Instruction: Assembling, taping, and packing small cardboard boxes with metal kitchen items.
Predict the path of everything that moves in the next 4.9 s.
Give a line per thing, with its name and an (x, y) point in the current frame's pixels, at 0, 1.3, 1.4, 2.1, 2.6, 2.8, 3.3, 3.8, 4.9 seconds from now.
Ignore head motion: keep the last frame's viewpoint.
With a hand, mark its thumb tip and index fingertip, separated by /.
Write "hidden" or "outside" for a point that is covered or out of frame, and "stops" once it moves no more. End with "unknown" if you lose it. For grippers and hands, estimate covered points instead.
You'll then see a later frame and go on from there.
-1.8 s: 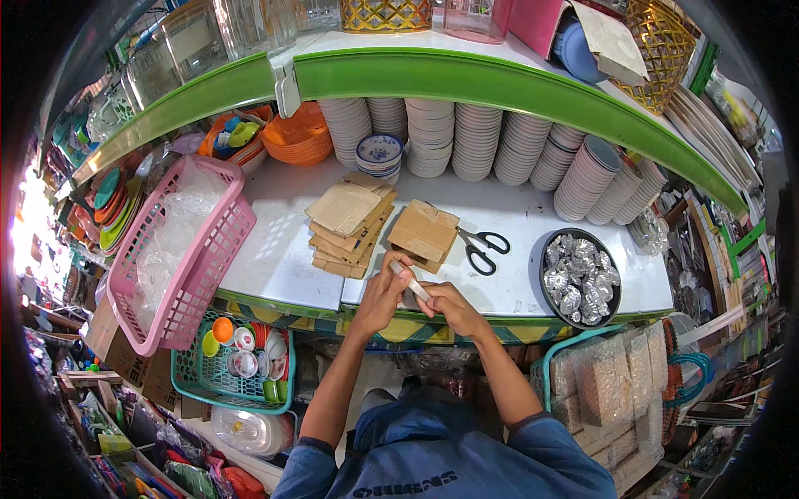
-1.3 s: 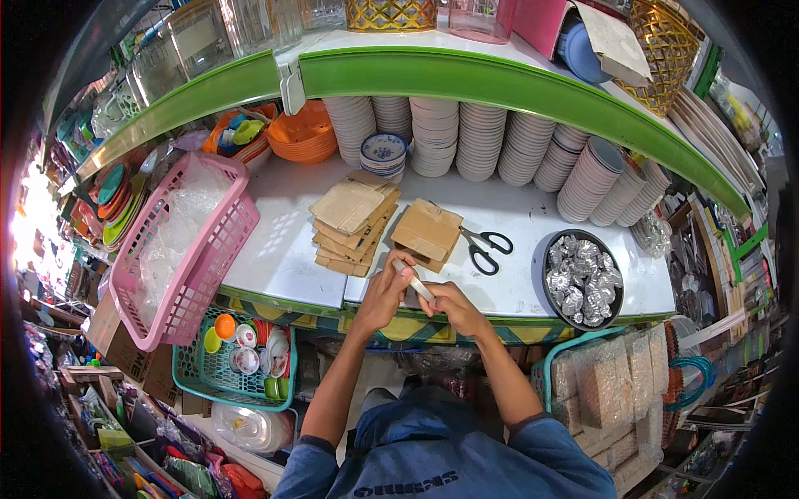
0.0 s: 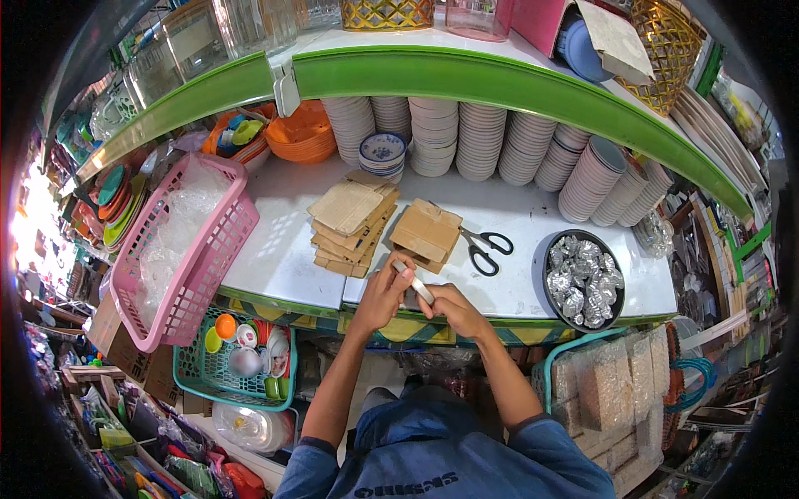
roll of clear tape: (415, 283) (413, 282) (413, 282) (410, 284) (408, 277) (410, 277) (407, 276) (448, 290) (449, 311)
left hand: (407, 267)/(411, 269) (406, 267)/(410, 266) (406, 267)/(410, 266) (398, 261)/(407, 265) (390, 255)/(401, 266) (391, 253)/(400, 266) (385, 251)/(401, 267) (403, 266)/(402, 255) (446, 326)/(442, 315)
right hand: (429, 305)/(430, 312) (430, 303)/(427, 314) (430, 302)/(427, 313) (429, 304)/(414, 291) (431, 294)/(426, 282) (435, 295)/(428, 285) (433, 292)/(433, 285) (481, 286)/(480, 273) (459, 293)/(460, 289)

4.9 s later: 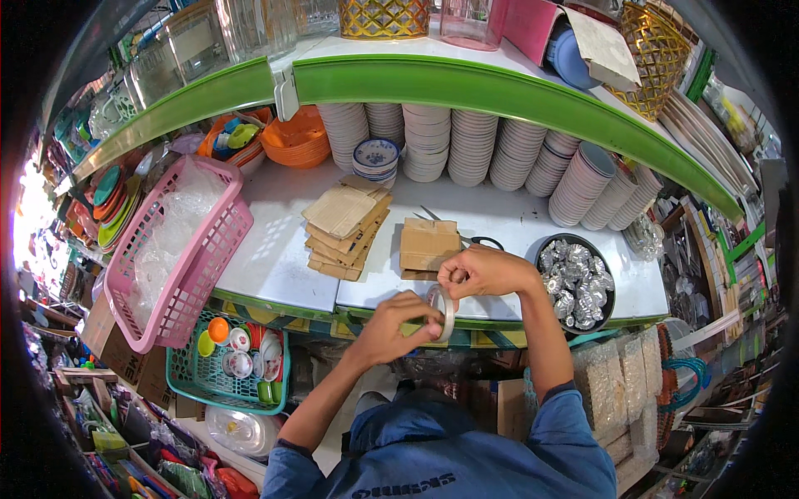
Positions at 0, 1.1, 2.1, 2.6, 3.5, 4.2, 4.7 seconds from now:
roll of clear tape: (443, 313) (436, 310) (435, 307) (432, 309) (426, 312) (416, 320) (421, 323)
left hand: (440, 327)/(436, 317) (438, 304)/(443, 304) (436, 297)/(437, 279) (433, 297)/(434, 280) (430, 295)/(435, 279) (422, 296)/(429, 278) (426, 301)/(430, 282)
right hand: (453, 295)/(454, 292) (448, 268)/(448, 265) (444, 268)/(447, 266) (442, 270)/(445, 267) (446, 281)/(435, 271) (441, 278)/(429, 267) (459, 260)/(454, 244)

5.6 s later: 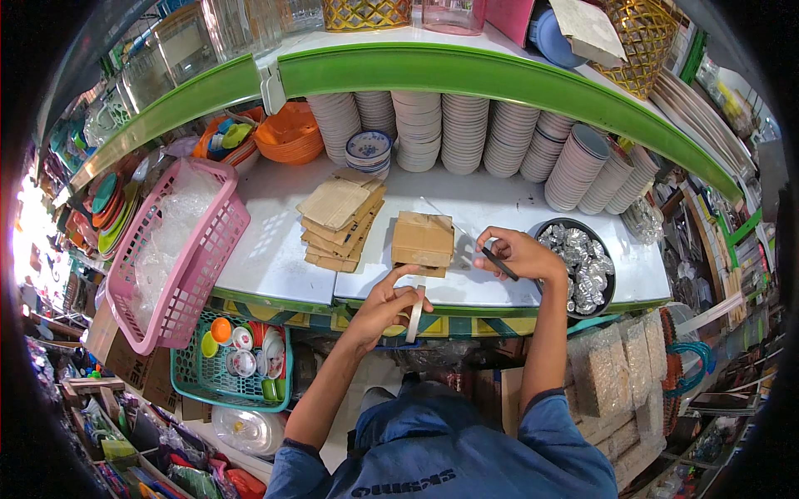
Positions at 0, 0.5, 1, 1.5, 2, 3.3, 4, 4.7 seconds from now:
roll of clear tape: (416, 314) (412, 313) (416, 310) (414, 310) (414, 311) (369, 308) (374, 275) (376, 275)
black-handled scissors: (484, 252) (492, 272) (495, 279) (479, 281) (479, 281) (487, 278) (465, 245) (451, 220)
left hand: (419, 291)/(419, 270) (417, 290)/(416, 269) (418, 286)/(418, 266) (417, 287)/(416, 266) (416, 287)/(416, 268) (395, 297)/(392, 283) (402, 274)/(390, 251) (401, 277)/(388, 268)
right hand: (474, 263)/(482, 253) (513, 296)/(504, 287) (507, 300)/(505, 295) (484, 297)/(491, 300) (485, 297)/(490, 300) (499, 298)/(491, 294) (467, 267)/(486, 244) (443, 273)/(435, 228)

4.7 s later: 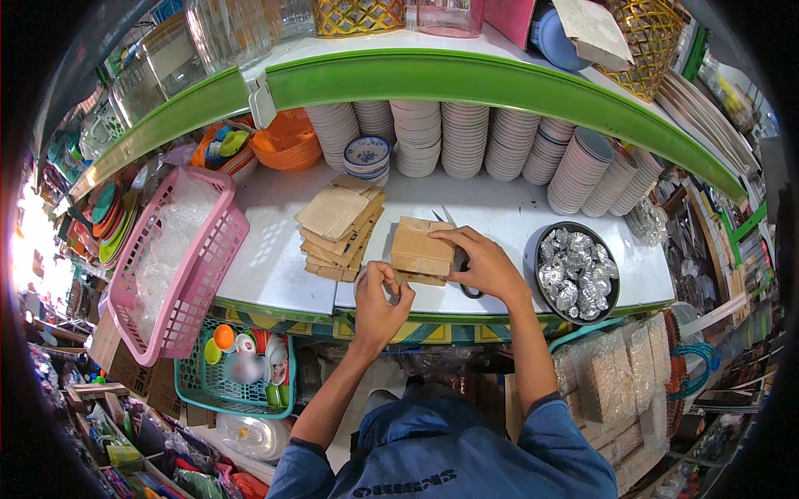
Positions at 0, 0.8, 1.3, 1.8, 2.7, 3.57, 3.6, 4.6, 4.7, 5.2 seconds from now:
roll of clear tape: (377, 287) (403, 269) (396, 267) stops
small brown cardboard box: (422, 249) (454, 253) (446, 257) (442, 264) (441, 266) (441, 264) (441, 263) (443, 268) (445, 268) (453, 285)
left hand: (404, 285)/(390, 277) (427, 278)/(412, 257) (436, 284)/(415, 250) (432, 281)/(421, 240) (424, 276)/(422, 245) (425, 278)/(425, 250) (425, 277)/(425, 249) (428, 281)/(429, 254) (429, 282)/(430, 256) (438, 314)/(441, 285)
right hand: (446, 281)/(438, 235) (470, 262)/(474, 232) (464, 273)/(461, 245) (484, 263)/(458, 251) (453, 276)/(454, 254) (443, 281)/(458, 253) (442, 281)/(458, 253) (446, 277)/(463, 259) (447, 278)/(465, 261) (473, 289)/(494, 258)

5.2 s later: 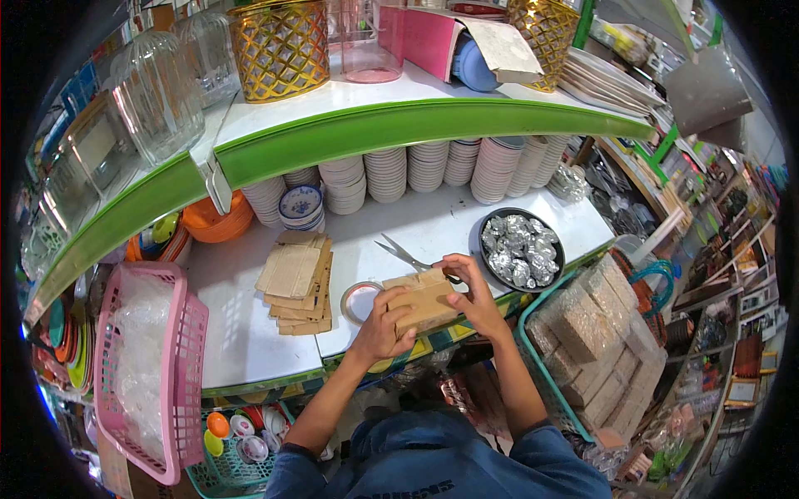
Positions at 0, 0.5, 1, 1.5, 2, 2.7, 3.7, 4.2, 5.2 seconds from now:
small brown cardboard box: (422, 301) (481, 318) (503, 335) (524, 299) (506, 284) (481, 262) (474, 265) stops
small fluted metal mold: hidden hidden hidden hidden hidden hidden (504, 272) (519, 255) (490, 268)
left hand: (415, 330)/(410, 305) (450, 342)/(458, 314) (462, 349)/(478, 308) (486, 307)/(491, 277) (498, 249)/(499, 263) (475, 235)/(478, 245) (470, 236)/(467, 248) (469, 235)/(464, 249) unknown
right hand: (440, 297)/(447, 264) (485, 345)/(508, 312) (497, 364)/(531, 338) (512, 332)/(547, 313) (502, 315)/(520, 304) (520, 297)/(526, 284) (504, 282)/(504, 275) (519, 255)/(518, 248) (510, 275)/(509, 269)

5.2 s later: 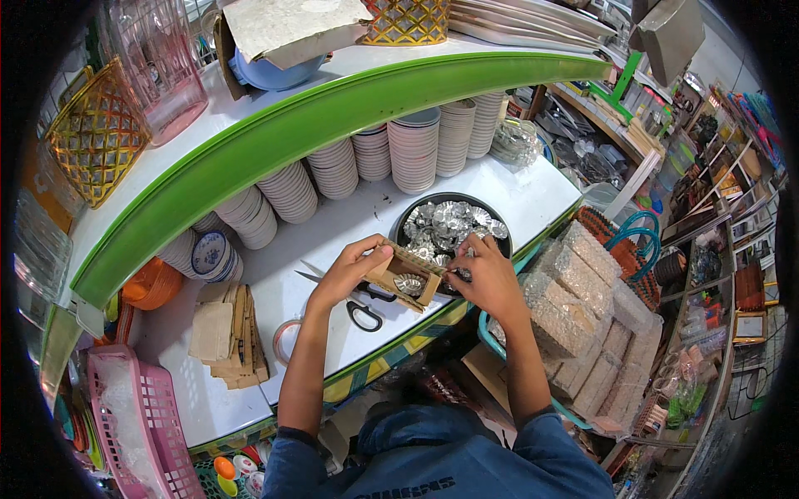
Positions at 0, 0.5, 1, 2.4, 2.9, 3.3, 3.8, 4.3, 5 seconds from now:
small fluted metal mold: (422, 279) (409, 288) (409, 288) hidden hidden hidden hidden hidden hidden
small fluted metal mold: (457, 271) (417, 268) (408, 281) hidden hidden hidden hidden hidden hidden
small fluted metal mold: hidden hidden hidden hidden hidden hidden (461, 245) (416, 272) (412, 271)
right hand: (454, 275)/(452, 269) (437, 278)/(436, 267) (463, 266)/(455, 255) (418, 282)/(417, 271) (448, 274)/(445, 267) (443, 279)/(444, 272) (457, 250)/(458, 243) (432, 263)/(427, 255) (446, 273)/(447, 265)

